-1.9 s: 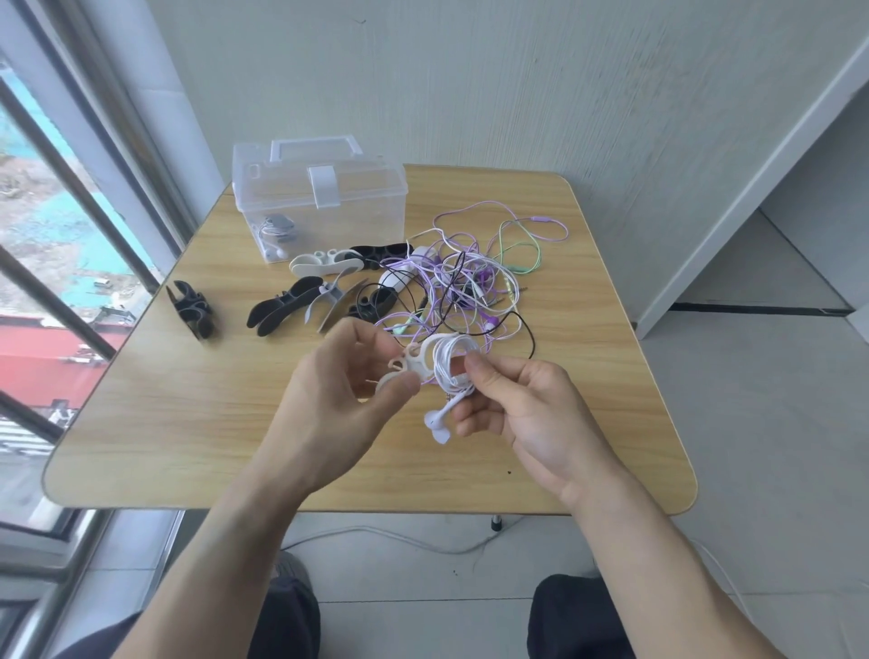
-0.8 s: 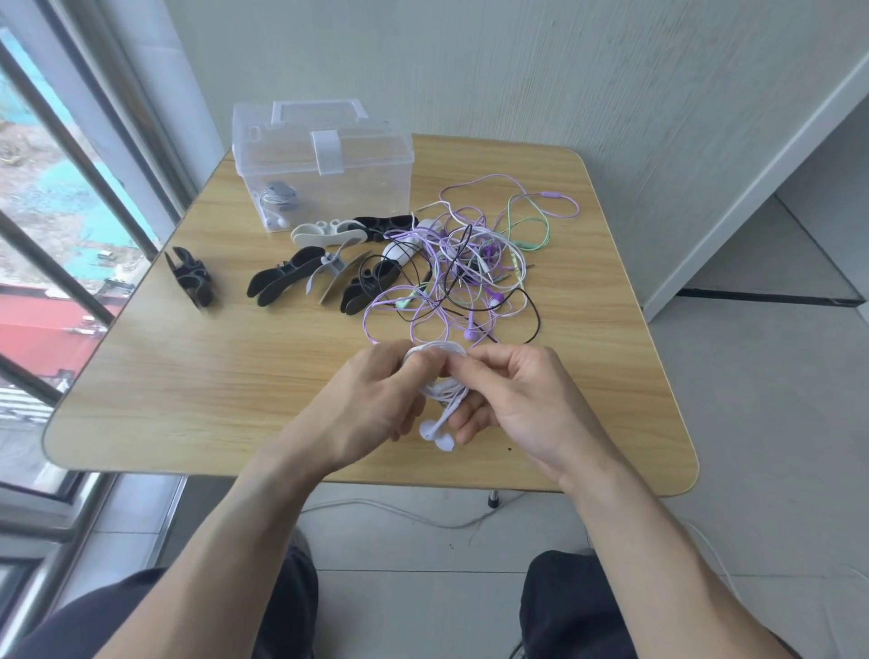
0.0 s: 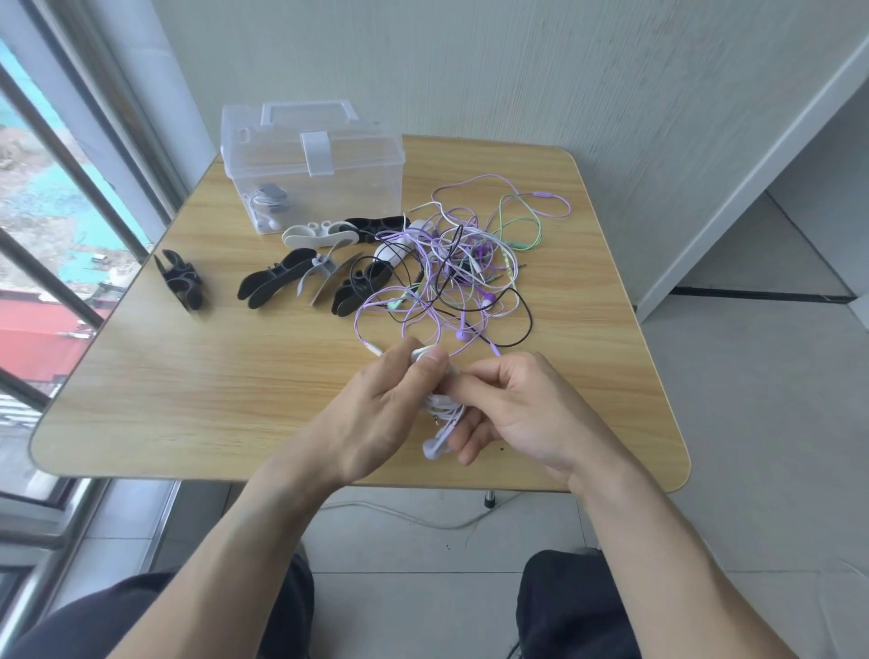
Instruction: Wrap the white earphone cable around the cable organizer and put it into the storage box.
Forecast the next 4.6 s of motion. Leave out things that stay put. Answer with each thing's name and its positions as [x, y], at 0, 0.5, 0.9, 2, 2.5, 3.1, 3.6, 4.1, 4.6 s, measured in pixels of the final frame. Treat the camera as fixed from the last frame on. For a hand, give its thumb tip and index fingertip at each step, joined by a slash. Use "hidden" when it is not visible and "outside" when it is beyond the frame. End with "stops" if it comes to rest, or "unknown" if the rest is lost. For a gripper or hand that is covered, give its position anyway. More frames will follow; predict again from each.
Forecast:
white earphone cable: [440, 404] [434, 396] [449, 384] [468, 347] [474, 343] [461, 347] [463, 357] [457, 344] [428, 349]
white cable organizer: [424, 364] [418, 358] [428, 342] [432, 347] [439, 344] [427, 343] [427, 359] [417, 326] [404, 330]
left hand: [443, 344]/[432, 388] [429, 319]/[445, 339] [459, 354]/[451, 327] [460, 351]/[448, 337] [456, 350]/[448, 328] [432, 344]/[426, 323] [442, 363]/[436, 347] [449, 329]/[435, 290] [396, 302]/[411, 300]
right hand: [434, 374]/[430, 412] [439, 370]/[422, 393] [445, 351]/[434, 363] [464, 353]/[451, 319] [469, 348]/[468, 328] [462, 350]/[465, 338] [458, 361]/[457, 357] [444, 344]/[442, 329] [438, 354]/[432, 330]

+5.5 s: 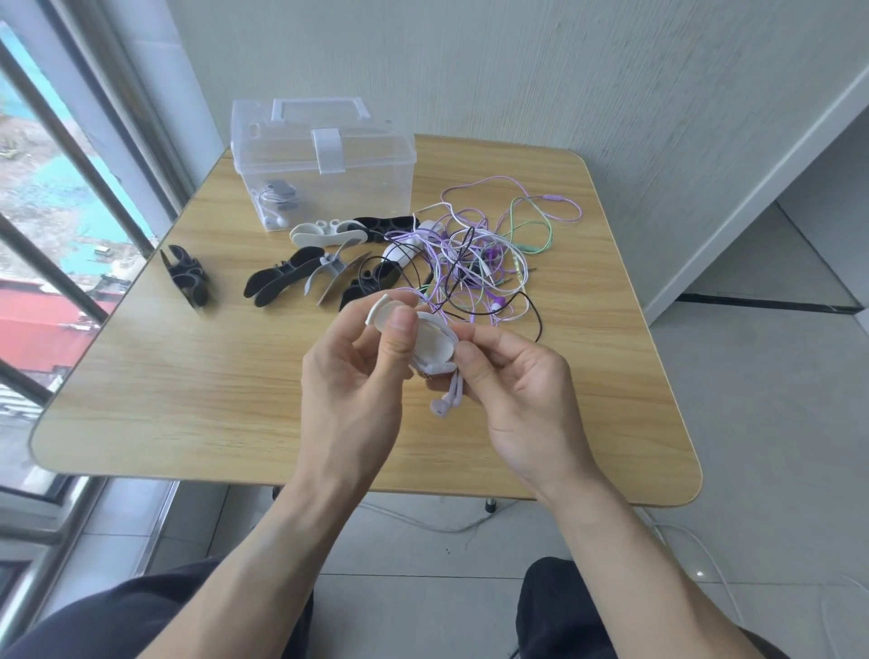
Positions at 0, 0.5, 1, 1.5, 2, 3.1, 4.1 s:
white earphone cable: [437, 353] [427, 347] [437, 353] [430, 361] [425, 365] [424, 329] [387, 316]
white cable organizer: [414, 333] [408, 329] [415, 337] [419, 351] [430, 361] [389, 316] [358, 304]
left hand: [407, 308]/[424, 307] [440, 368]/[426, 305] [438, 377]/[438, 303] [428, 390]/[432, 301] [445, 385]/[459, 331] [397, 309]/[427, 336] [374, 287]/[404, 278]
right hand: [456, 345]/[442, 332] [440, 365]/[440, 347] [441, 369]/[442, 354] [446, 372]/[438, 348] [445, 361]/[450, 344] [464, 339]/[455, 364] [415, 375]/[404, 399]

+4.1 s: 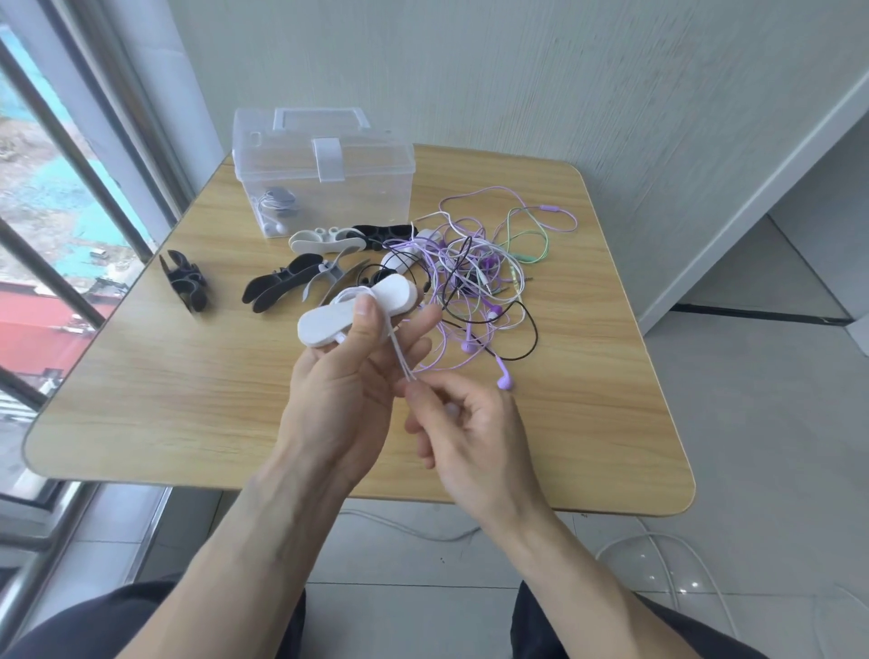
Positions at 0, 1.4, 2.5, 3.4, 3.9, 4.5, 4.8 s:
white earphone cable: [386, 323] [444, 294] [411, 340] [460, 348] [445, 342] [448, 353] [442, 356]
white cable organizer: [357, 311] [406, 327] [407, 329] [471, 359] [465, 348] [469, 343] [462, 348]
left hand: [373, 295]/[403, 286] [435, 333]/[429, 311] [377, 310]/[403, 316] [444, 332]/[464, 361] [423, 337]/[445, 365] [438, 357]/[456, 357] [433, 362]/[451, 366]
right hand: [412, 383]/[401, 406] [527, 321]/[499, 327] [432, 373]/[435, 406] [433, 398]/[411, 407] [435, 362]/[435, 368] [465, 355]/[448, 352] [458, 376]/[444, 353]

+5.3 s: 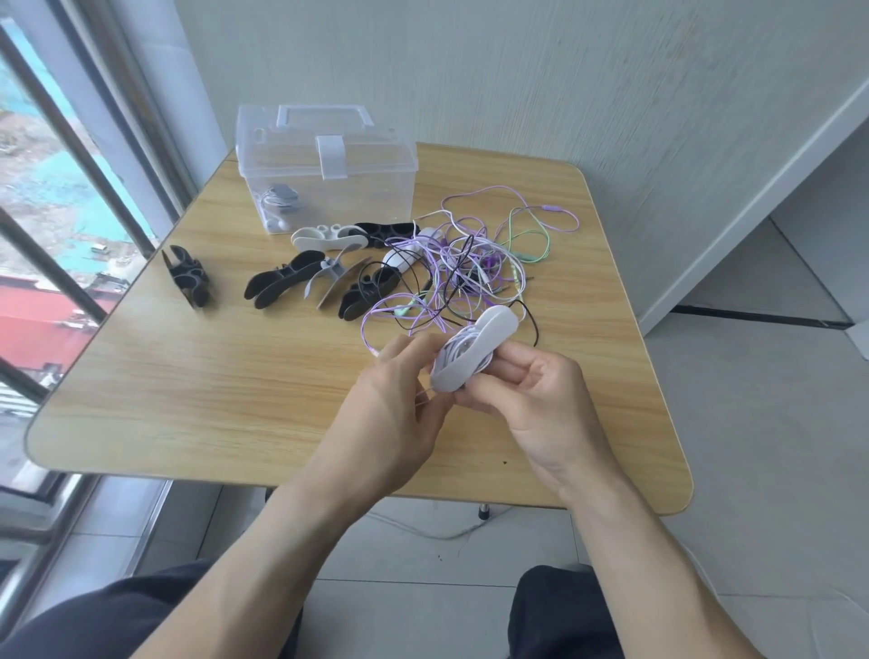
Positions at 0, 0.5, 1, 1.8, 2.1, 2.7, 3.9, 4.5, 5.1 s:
white earphone cable: [459, 351] [450, 370] [455, 409] [457, 411] [456, 416] [451, 418] [442, 381] [433, 370] [442, 368]
white cable organizer: [475, 348] [467, 367] [456, 388] [454, 397] [454, 405] [440, 432] [445, 371] [444, 374] [452, 359]
left hand: [447, 395]/[464, 348] [429, 388]/[435, 401] [423, 397]/[415, 401] [405, 398]/[401, 402] [414, 371]/[399, 366] [473, 394]/[463, 369] [441, 362]/[455, 376] [443, 373]/[446, 357] [451, 351]/[453, 335]
right hand: [464, 380]/[452, 348] [461, 383]/[442, 362] [467, 395]/[431, 367] [471, 402]/[436, 377] [460, 411]/[434, 383] [428, 443]/[434, 427] [461, 354]/[453, 351] [470, 355]/[455, 348] [456, 363]/[468, 359]

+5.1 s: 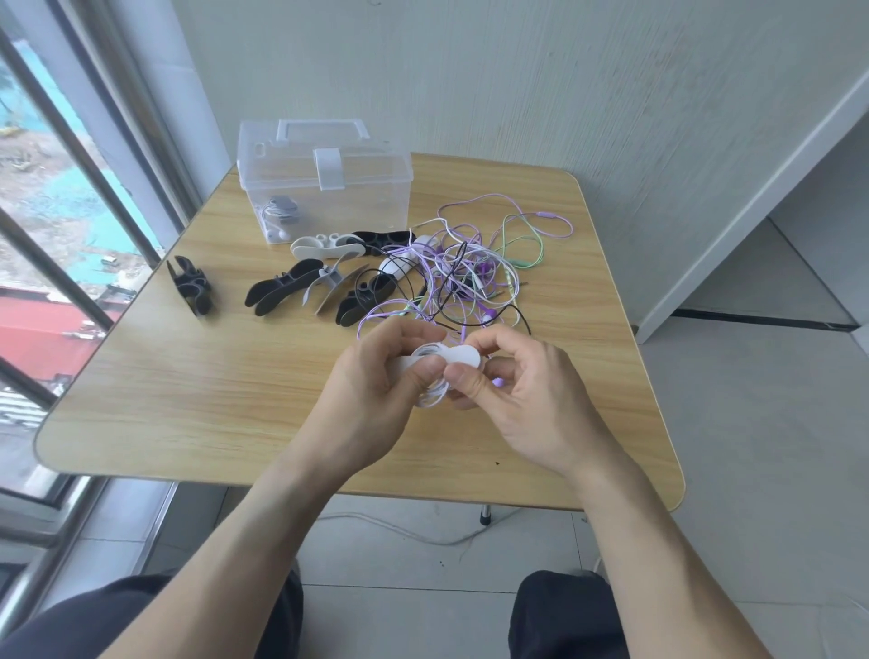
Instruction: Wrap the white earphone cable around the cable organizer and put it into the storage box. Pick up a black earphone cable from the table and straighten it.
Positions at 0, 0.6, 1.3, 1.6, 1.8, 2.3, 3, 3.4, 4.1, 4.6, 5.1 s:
white earphone cable: [432, 370] [464, 294] [404, 219] [348, 156] [348, 198] [363, 206] stops
white cable organizer: [441, 361] [471, 283] [411, 204] [344, 147] [348, 194] [358, 205] stops
black earphone cable: [462, 296] [462, 296] [462, 296] [462, 296] [462, 296] [462, 296] [421, 318] [463, 282] [647, 234] [502, 338] [510, 363]
left hand: [442, 354]/[444, 338] [344, 218]/[335, 138] [328, 80]/[326, 79] [326, 32]/[307, 24] [315, 29]/outside [332, 173]/[334, 166] [390, 330]/[401, 299] [441, 332]/[450, 270] [446, 354]/[453, 337] [527, 374]/[518, 392] [472, 325]/[489, 340]
right hand: [446, 365]/[458, 361] [476, 308]/[481, 326] [430, 221]/[440, 232] [375, 143]/[364, 149] [365, 167]/[366, 155] [401, 179]/[394, 168] [452, 359]/[461, 332] [490, 308]/[486, 306] [796, 123]/[766, 156] [519, 162]/[524, 212] [464, 343]/[468, 377]

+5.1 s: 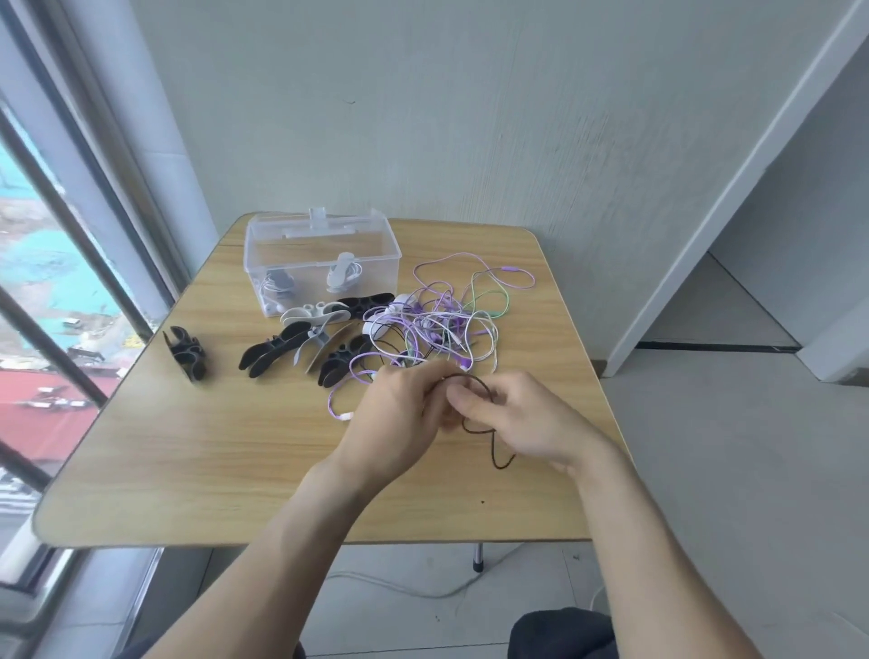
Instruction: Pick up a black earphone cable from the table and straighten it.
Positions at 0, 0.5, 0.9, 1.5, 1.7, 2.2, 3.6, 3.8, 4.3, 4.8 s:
black earphone cable: [478, 412] [558, 371] [483, 394] [547, 372] [577, 377] [495, 388] [529, 357] [533, 357] [517, 376] [502, 397]
left hand: [449, 375]/[465, 387] [424, 372]/[422, 382] [438, 356]/[441, 364] [429, 371]/[412, 385] [432, 380]/[410, 392] [450, 373]/[447, 380] [470, 379]/[445, 350] [470, 398]/[445, 375] [480, 401]/[467, 361] [471, 412]/[464, 380]
right hand: [444, 393]/[449, 423] [599, 309]/[607, 346] [461, 386]/[457, 390] [579, 311]/[577, 346] [621, 310]/[625, 330] [452, 383]/[469, 402] [513, 328]/[496, 359] [512, 331]/[503, 346] [498, 336]/[492, 351] [479, 374]/[467, 369]

